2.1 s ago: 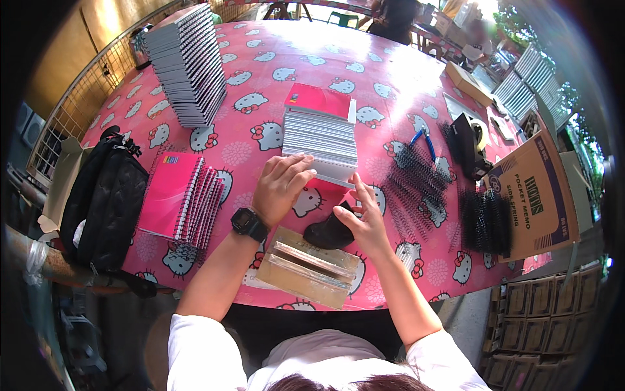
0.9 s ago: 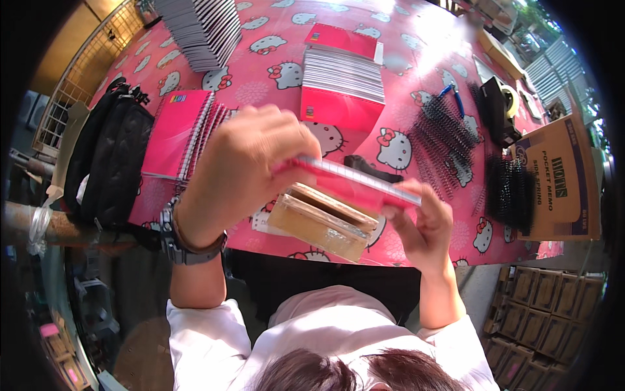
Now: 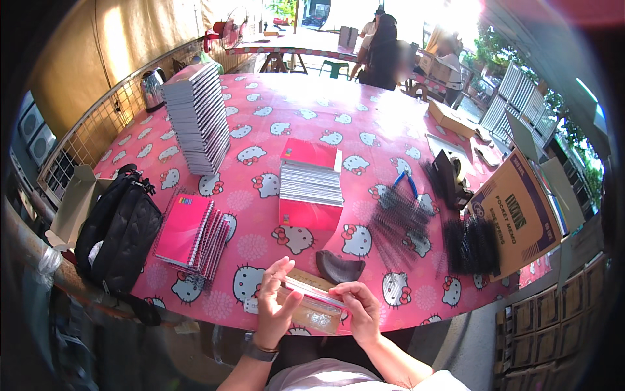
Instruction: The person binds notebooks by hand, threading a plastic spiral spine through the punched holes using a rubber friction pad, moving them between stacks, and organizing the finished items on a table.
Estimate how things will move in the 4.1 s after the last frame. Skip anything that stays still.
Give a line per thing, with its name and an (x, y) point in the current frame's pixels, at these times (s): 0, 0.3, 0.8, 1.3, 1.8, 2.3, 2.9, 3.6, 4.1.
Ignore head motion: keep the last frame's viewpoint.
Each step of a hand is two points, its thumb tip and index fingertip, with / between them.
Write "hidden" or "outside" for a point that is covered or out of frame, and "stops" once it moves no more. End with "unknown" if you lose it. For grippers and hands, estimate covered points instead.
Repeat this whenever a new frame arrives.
black plastic spiral coil: hidden hidden (392, 250) (375, 304) (373, 306) (375, 307) (376, 311) (376, 320) (386, 324)
left hand: (303, 292)/(291, 262) (287, 285)/(285, 269) (329, 305)/(321, 270) (334, 304)/(340, 294) (341, 304)/(339, 294) (346, 308)/(346, 298) (337, 304)/(335, 291) (353, 319)/(355, 307) (353, 318)/(351, 307)
right hand: (344, 295)/(337, 290) (359, 251)/(363, 241) (397, 240)/(396, 227) (366, 309)/(360, 299) (361, 309)/(355, 297) (362, 312)/(358, 291) (361, 317)/(357, 303) (354, 264)/(359, 244) (339, 290)/(337, 257)

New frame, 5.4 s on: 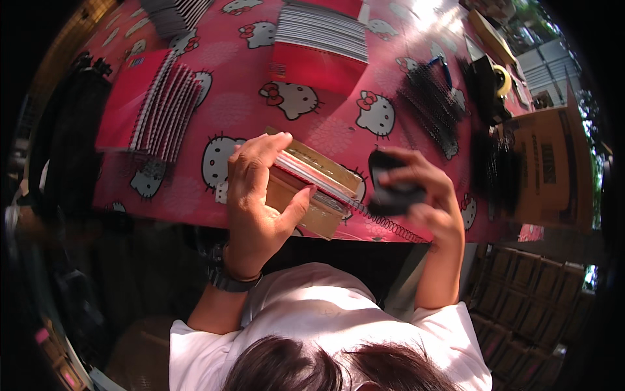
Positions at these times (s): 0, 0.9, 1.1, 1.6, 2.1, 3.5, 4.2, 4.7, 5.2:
pink notebook: (309, 176) (299, 173) (298, 171) (322, 179) (332, 200) (124, 99) stops
black rubber friction pad: (393, 185) (341, 149) (333, 140) (346, 135) stops
black plastic spiral coil: (389, 225) (361, 205) (350, 195) (345, 187) (365, 206) (106, 99) stops
left hand: (304, 188)/(290, 139) (300, 180)/(276, 138) (302, 181)/(275, 139) (321, 188)/(325, 166) (348, 209)/(346, 198) (104, 131)/(99, 115) (291, 67)/(306, 53) (296, 68)/(307, 58) (297, 68)/(306, 57)
right hand: (406, 225)/(388, 179) (354, 194)/(339, 151) (334, 171)/(328, 136) (327, 205)/(335, 168) (338, 211)/(358, 195) (365, 156)/(372, 136) (323, 101)/(355, 68) (326, 118)/(353, 80) (328, 114)/(360, 77)

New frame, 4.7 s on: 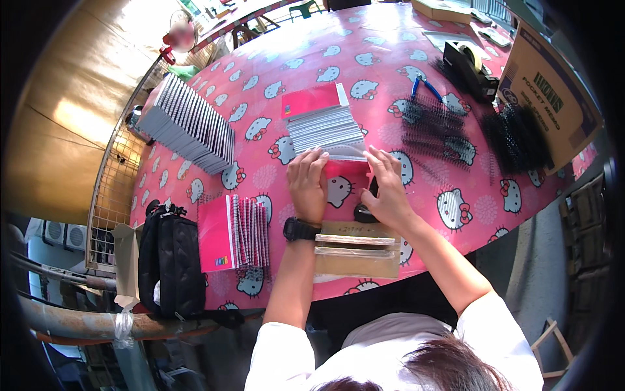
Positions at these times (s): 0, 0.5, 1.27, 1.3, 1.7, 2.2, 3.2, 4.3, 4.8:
pink notebook: (340, 167) (339, 167) (343, 165) (342, 164) (351, 210) (371, 245) stops
black plastic spiral coil: hidden hidden hidden hidden hidden hidden (441, 236) (433, 246) (432, 244)
left hand: (324, 166)/(327, 156) (325, 165)/(326, 156) (325, 167)/(325, 154) (325, 167)/(325, 153) (324, 215)/(312, 205) (335, 251)/(308, 217) (368, 252)/(365, 228) (400, 253)/(403, 246) (404, 248)/(403, 241)
right hand: (364, 191)/(367, 153) (363, 188)/(370, 149) (357, 182)/(358, 159) (357, 178)/(358, 159) (382, 215)/(379, 200) (402, 254)/(403, 221) (432, 244)/(425, 233) (429, 252)/(418, 238) (428, 248)/(421, 238)

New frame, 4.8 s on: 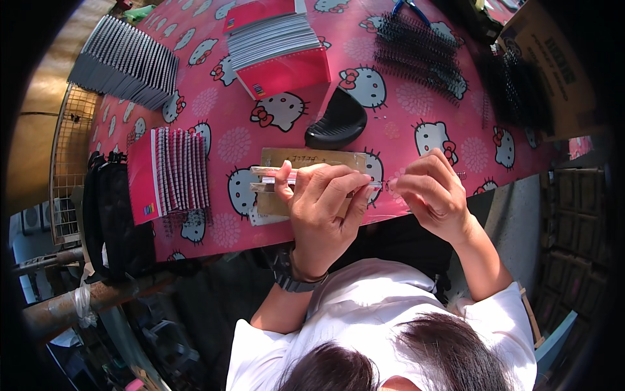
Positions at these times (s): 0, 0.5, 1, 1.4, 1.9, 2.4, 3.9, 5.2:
pink notebook: (322, 185) (314, 185) (316, 188) (316, 187) (311, 187) (320, 185) (316, 180) (302, 176)
black rubber friction pad: (338, 122) (338, 122) (338, 122) (338, 122) (338, 122) (348, 122) (370, 125) (334, 176)
black plastic spiral coil: (405, 187) (410, 209) (408, 204) (408, 190) (399, 201) (404, 193) (397, 201) (331, 182)
left hand: (368, 187)/(366, 179) (370, 205)/(373, 189) (361, 199)/(364, 186) (366, 202)/(368, 180) (375, 209)/(374, 192) (364, 195)/(366, 181) (369, 201)/(364, 187) (298, 188)/(274, 159)
right hand: (399, 190)/(390, 177) (358, 150)/(351, 90) (380, 167)/(376, 130) (392, 204)/(399, 189) (392, 179)/(395, 174) (363, 153)/(351, 107) (383, 158)/(368, 111) (354, 193)/(338, 148)

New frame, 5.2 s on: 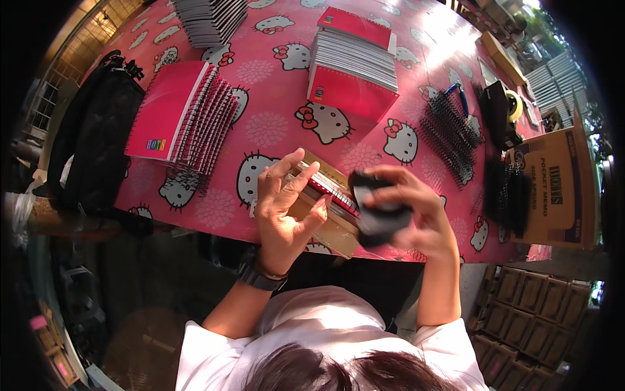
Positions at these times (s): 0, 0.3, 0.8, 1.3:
pink notebook: (332, 193) (331, 194) (363, 201) (365, 222)
black rubber friction pad: (379, 208) (371, 170) (393, 172) (393, 172)
black plastic spiral coil: (356, 210) (366, 214) (385, 205) (369, 205)
left hand: (320, 201)/(315, 163) (319, 199)/(315, 165) (372, 215)/(376, 195) (387, 224)/(381, 193)
right hand: (383, 229)/(378, 183) (365, 204)/(370, 167) (378, 220)/(389, 198) (382, 218)/(390, 207)

